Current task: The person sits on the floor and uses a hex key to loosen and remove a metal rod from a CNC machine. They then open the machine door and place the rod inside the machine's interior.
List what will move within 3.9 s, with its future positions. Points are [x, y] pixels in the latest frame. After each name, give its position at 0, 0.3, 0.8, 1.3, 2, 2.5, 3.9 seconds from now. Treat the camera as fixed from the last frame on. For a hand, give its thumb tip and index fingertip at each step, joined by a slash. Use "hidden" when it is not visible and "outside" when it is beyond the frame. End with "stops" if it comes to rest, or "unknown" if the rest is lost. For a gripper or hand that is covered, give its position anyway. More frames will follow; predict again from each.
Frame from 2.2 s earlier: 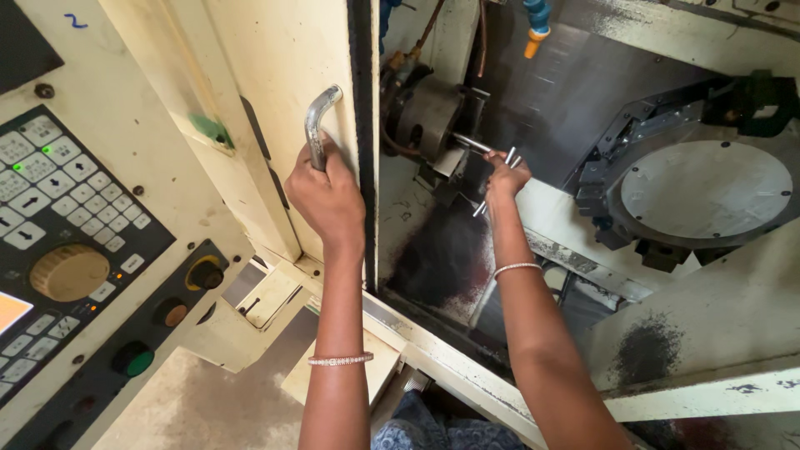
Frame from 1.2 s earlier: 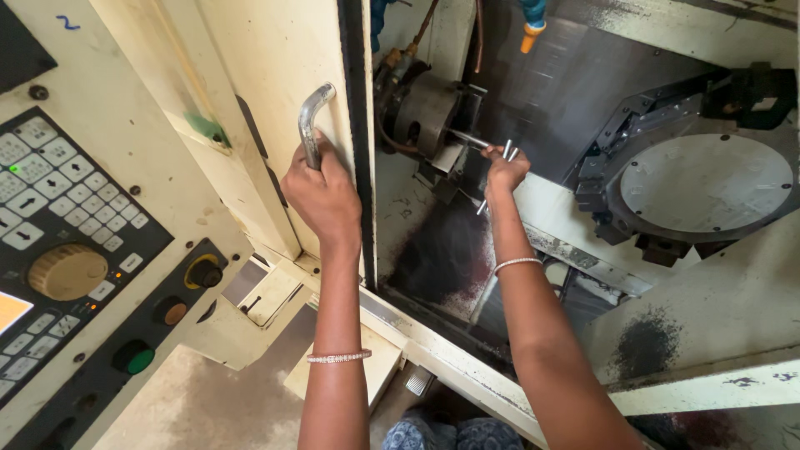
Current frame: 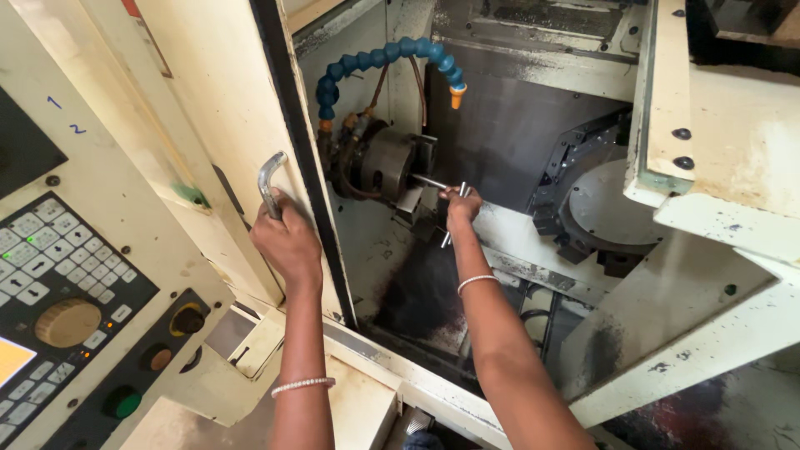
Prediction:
cream sliding machine door with handle: [238, 162] [238, 162] [238, 162] [238, 162] [238, 162] [303, 179] [518, 363]
bunch of metal rods: [456, 214] [459, 204] [455, 209] [451, 207] [447, 253] [654, 394] outside
left hand: [276, 188]/[292, 218] [275, 185]/[291, 214] [276, 182]/[293, 213] [275, 181]/[293, 212] [274, 190]/[285, 212] [352, 217]/[358, 249] outside
right hand: [449, 186]/[455, 187] [451, 181]/[456, 183] [455, 183]/[458, 185] [450, 181]/[456, 183] [432, 228]/[436, 226] [616, 368]/[623, 365] outside

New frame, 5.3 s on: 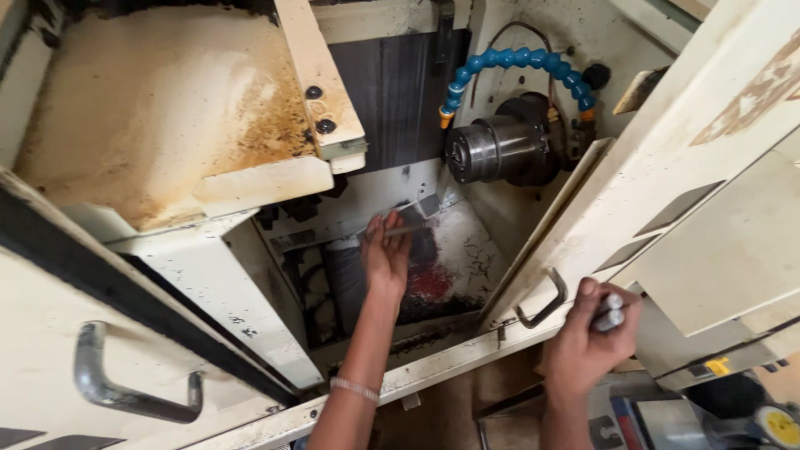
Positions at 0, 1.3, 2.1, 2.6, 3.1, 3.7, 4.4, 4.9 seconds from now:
cream sliding machine door with handle: [62, 344] [62, 344] [62, 344] [62, 344] [62, 344] [62, 344] [62, 344] outside
cream sliding door with tape marks: [669, 169] [669, 169] [669, 169] [669, 169] [669, 169] [669, 169] [670, 138] [598, 167]
bunch of metal rods: [609, 314] [577, 295] [577, 297] [583, 297] [586, 294] [576, 301] [549, 274] [474, 307]
short metal rod: [405, 229] [429, 158] [440, 152] [437, 154] [442, 152] [432, 156] [428, 152] hidden
left hand: [377, 224]/[379, 215] [398, 157]/[419, 146] [421, 151]/[436, 145] [417, 152]/[428, 147] [420, 151]/[429, 150] [409, 157]/[418, 156] [412, 251]/[401, 237] [171, 352]/[165, 345]
right hand: [586, 282]/[589, 287] [572, 268]/[573, 274] [574, 270]/[574, 274] [577, 270]/[578, 276] [579, 267]/[577, 277] [572, 271]/[572, 279] [547, 251]/[548, 278] [462, 283]/[463, 306]

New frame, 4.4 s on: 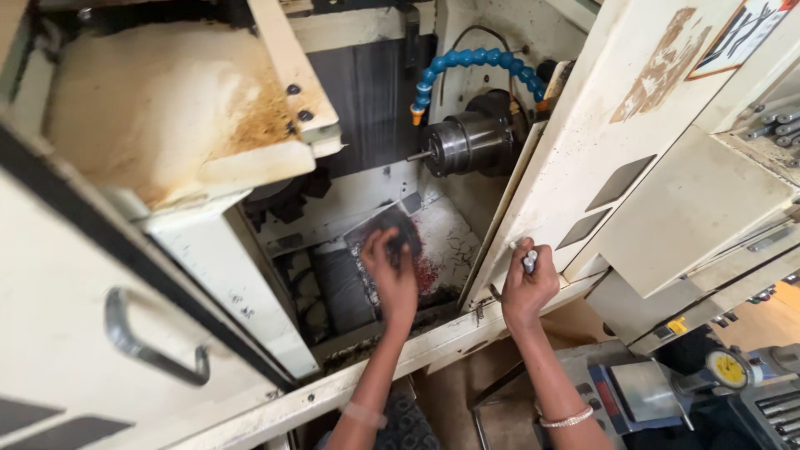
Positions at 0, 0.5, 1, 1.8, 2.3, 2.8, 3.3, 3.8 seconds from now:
cream sliding machine door with handle: [69, 300] outside outside outside outside outside outside outside
cream sliding door with tape marks: [619, 138] [561, 160] [456, 182] [391, 203] stops
bunch of metal rods: [529, 261] [463, 292] [354, 321] [335, 341] [359, 350] [355, 355] [328, 339] [298, 342]
left hand: [406, 245]/[396, 233] [202, 319]/[195, 314] [125, 312]/[130, 318] [30, 401]/outside [30, 243]/[50, 234] [72, 226]/[78, 225] outside outside/[63, 381]
right hand: [526, 241]/[528, 266] [451, 271]/[453, 292] [339, 300]/[348, 316] [320, 315]/[324, 328] [344, 322]/[347, 337] [341, 329]/[344, 340] [316, 312]/[318, 319] [282, 321]/[291, 340]

